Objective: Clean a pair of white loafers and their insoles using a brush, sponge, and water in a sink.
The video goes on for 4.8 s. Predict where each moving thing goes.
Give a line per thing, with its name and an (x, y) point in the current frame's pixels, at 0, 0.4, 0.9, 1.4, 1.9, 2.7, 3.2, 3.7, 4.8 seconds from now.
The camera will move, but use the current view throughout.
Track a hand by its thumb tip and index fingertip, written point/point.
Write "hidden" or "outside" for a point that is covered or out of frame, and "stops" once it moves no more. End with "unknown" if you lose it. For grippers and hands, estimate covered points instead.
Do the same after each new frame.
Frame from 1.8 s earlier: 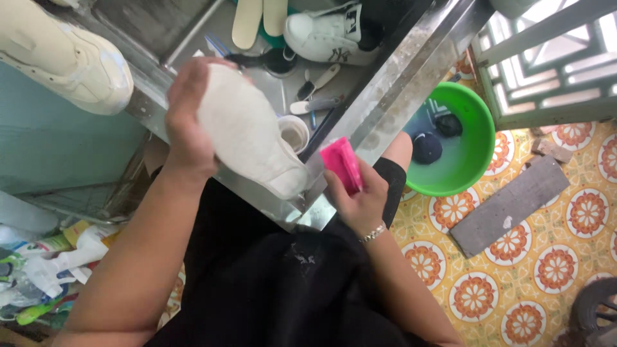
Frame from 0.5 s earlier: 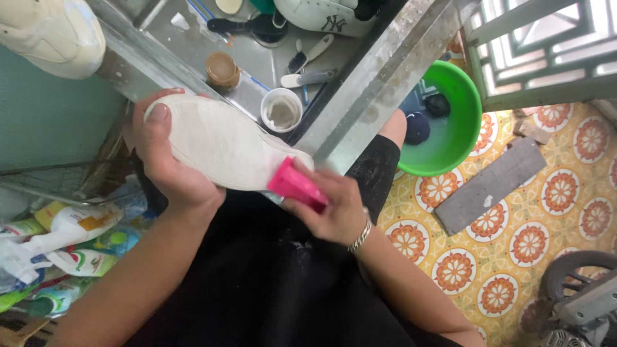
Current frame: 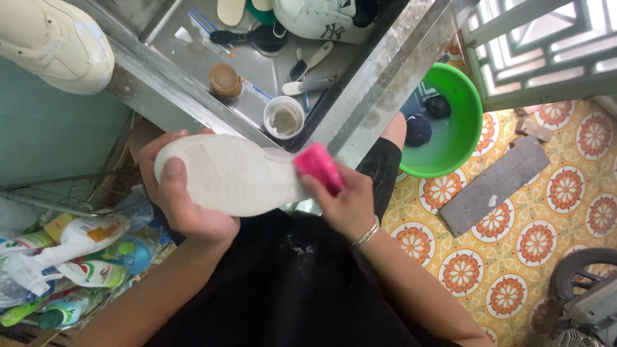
white loafer: (234, 175) (244, 195) (255, 195) (253, 196) (245, 185) (253, 192) (252, 190) (239, 155) (317, 42)
pink scrub brush: (319, 169) (302, 174) (324, 173) (313, 185) (298, 183) (303, 161) (295, 161) (320, 101) (252, 53)
left hand: (170, 164)/(185, 134) (216, 206)/(205, 173) (226, 211)/(212, 177) (225, 211)/(209, 177) (212, 195)/(200, 162) (201, 207)/(235, 164) (211, 190)/(230, 157) (149, 123)/(189, 102) outside
right hand: (301, 182)/(303, 168) (291, 187)/(296, 173) (305, 185)/(306, 178) (303, 193)/(304, 184) (289, 194)/(295, 177) (282, 186)/(286, 170) (281, 179)/(286, 167) (307, 112)/(327, 76) (320, 16)/(341, 9)

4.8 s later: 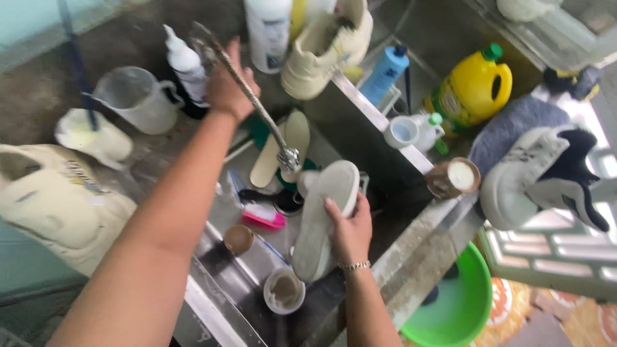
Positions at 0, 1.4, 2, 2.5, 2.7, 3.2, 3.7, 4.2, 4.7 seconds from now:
white loafer: (324, 220) (289, 221) (289, 196) (296, 176) (299, 165) (334, 139) (361, 215) (370, 225) (324, 248)
orange textured insole: hidden hidden hidden hidden hidden hidden (327, 243) (336, 256) (287, 267)
left hand: (255, 77)/(240, 44) (275, 148)/(293, 138) (278, 146)/(297, 146) (274, 144)/(296, 141) (273, 142)/(296, 139) (269, 133)/(287, 137) (235, 98)/(229, 86) (259, 131)/(245, 127) (294, 281)/(302, 262)
right hand: (329, 202)/(349, 190) (298, 198)/(299, 191) (305, 177)/(304, 164) (313, 155)/(310, 149) (317, 146)/(314, 142) (358, 131)/(358, 125) (381, 184)/(353, 159) (388, 195)/(365, 169) (336, 202)/(311, 185)

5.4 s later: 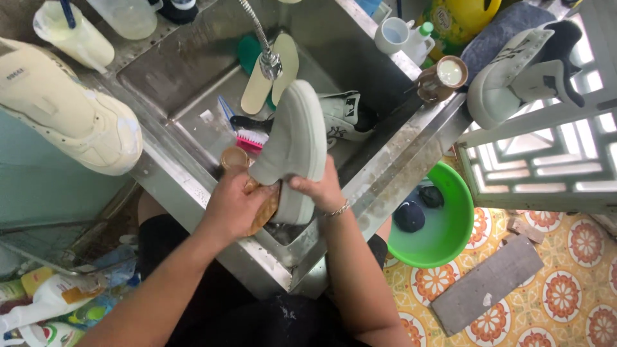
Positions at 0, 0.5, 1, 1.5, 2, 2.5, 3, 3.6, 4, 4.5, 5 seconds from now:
white loafer: (294, 149) (327, 137) (264, 88) stops
orange textured insole: (262, 204) (240, 164) (200, 155) (192, 154) (192, 174) (269, 206) (267, 203) (281, 192) (285, 209) (297, 216) (308, 201)
white brush with grey handle: (304, 165) (304, 165) (304, 165) (296, 174) (288, 182) (342, 197) (314, 265) (308, 274) (500, 93) (483, 80) (426, 152)
left hand: (272, 185)/(265, 172) (231, 191)/(243, 178) (198, 189)/(213, 166) (185, 194)/(203, 164) (141, 187)/(207, 174) (251, 233)/(262, 195) (263, 246)/(254, 180) (270, 254)/(272, 194) (274, 268)/(278, 207) (286, 274)/(290, 210) (300, 245)/(303, 193)
right hand: (293, 182)/(292, 153) (324, 108)/(317, 116) (308, 155)/(319, 149) (325, 165)/(328, 160) (296, 197)/(299, 193) (344, 211)/(348, 194) (321, 274)/(319, 243) (319, 276)/(312, 224) (489, 96)/(503, 95) (483, 82)/(494, 80) (432, 166)/(435, 156)

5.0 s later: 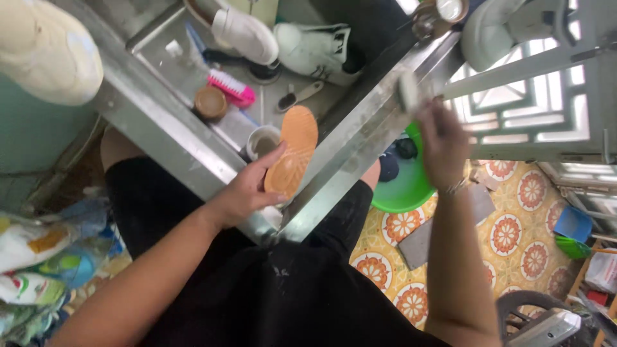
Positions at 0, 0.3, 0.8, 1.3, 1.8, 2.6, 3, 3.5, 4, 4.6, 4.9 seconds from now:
orange textured insole: (292, 152) (296, 145) (301, 145) (304, 144) (305, 145) (305, 147) (306, 146) (299, 140) (292, 138) (293, 137) (307, 147)
white brush with grey handle: (416, 99) (308, 181) (288, 181) (291, 180) (282, 193) (295, 168) (288, 176) (295, 172) (285, 194) (286, 202) (285, 208)
left hand: (284, 199)/(286, 145) (285, 200)/(288, 143) (285, 208)/(289, 149) (283, 211)/(291, 150) (284, 211)/(293, 151) (282, 212)/(293, 151) (283, 211)/(293, 151) (288, 209)/(290, 148) (287, 202)/(281, 140) (284, 205)/(280, 144) (291, 211)/(294, 152)
right hand: (421, 116)/(424, 106) (326, 192)/(326, 175) (313, 193)/(318, 181) (313, 188)/(317, 174) (307, 201)/(302, 184) (311, 181)/(312, 168) (306, 189)/(306, 176) (309, 185)/(316, 173) (292, 201)/(302, 192) (291, 204)/(301, 193) (293, 211)/(302, 197)

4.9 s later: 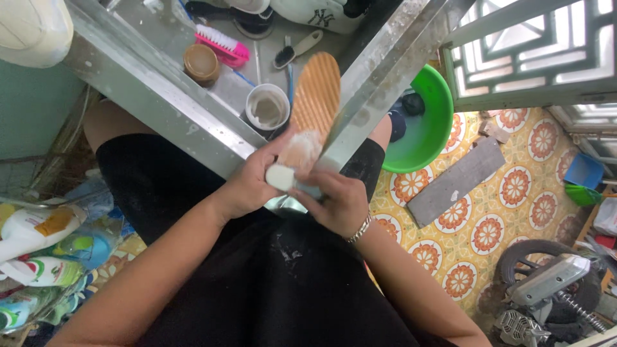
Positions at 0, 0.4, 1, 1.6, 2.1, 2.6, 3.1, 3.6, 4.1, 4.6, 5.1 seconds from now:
orange textured insole: (309, 118) (315, 125) (313, 128) (316, 127) (314, 125) (317, 123) (316, 120) (316, 124) stops
white brush with grey handle: (294, 182) (319, 158) (305, 172) (296, 187) (327, 145) (310, 182) (310, 174) (333, 155) (302, 190) (326, 150) (320, 178)
left hand: (297, 188)/(295, 125) (294, 196)/(301, 133) (293, 200)/(300, 136) (299, 200)/(304, 139) (298, 197)/(301, 133) stops
right hand: (299, 187)/(308, 172) (327, 163)/(324, 151) (311, 167)/(313, 160) (311, 179)/(312, 172) (320, 159)/(325, 149) (313, 184)/(319, 172) (310, 186)/(318, 169) (326, 169)/(333, 155) (308, 195)/(312, 179) (321, 171)/(324, 154) (323, 183)/(321, 165)

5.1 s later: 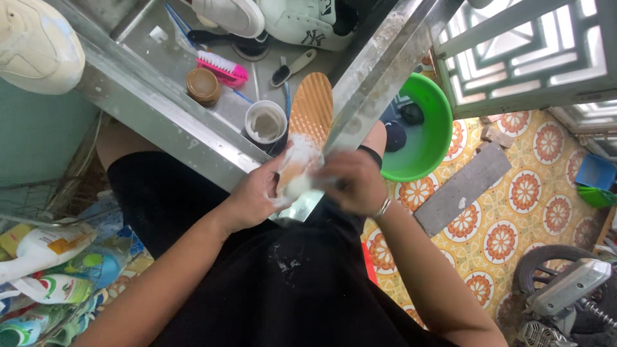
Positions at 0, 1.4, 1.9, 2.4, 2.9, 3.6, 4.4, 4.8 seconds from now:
orange textured insole: (306, 135) (304, 142) (299, 155) (295, 162) (302, 161) (306, 153) (303, 155) (303, 147)
white brush with grey handle: (311, 183) (337, 135) (323, 123) (326, 116) (343, 109) (333, 132) (317, 140) (327, 139)
left hand: (295, 203)/(294, 143) (296, 199)/(300, 151) (285, 193)/(289, 163) (282, 196)/(289, 164) (284, 197)/(292, 164) (289, 193)/(296, 163) (286, 193)/(290, 163) (286, 186)/(293, 158)
right hand: (315, 188)/(312, 171) (327, 150)/(335, 140) (330, 140)/(327, 129) (341, 130)/(337, 119) (341, 121)/(346, 117) (333, 142)/(337, 134) (324, 148)/(326, 142) (328, 148)/(332, 135)

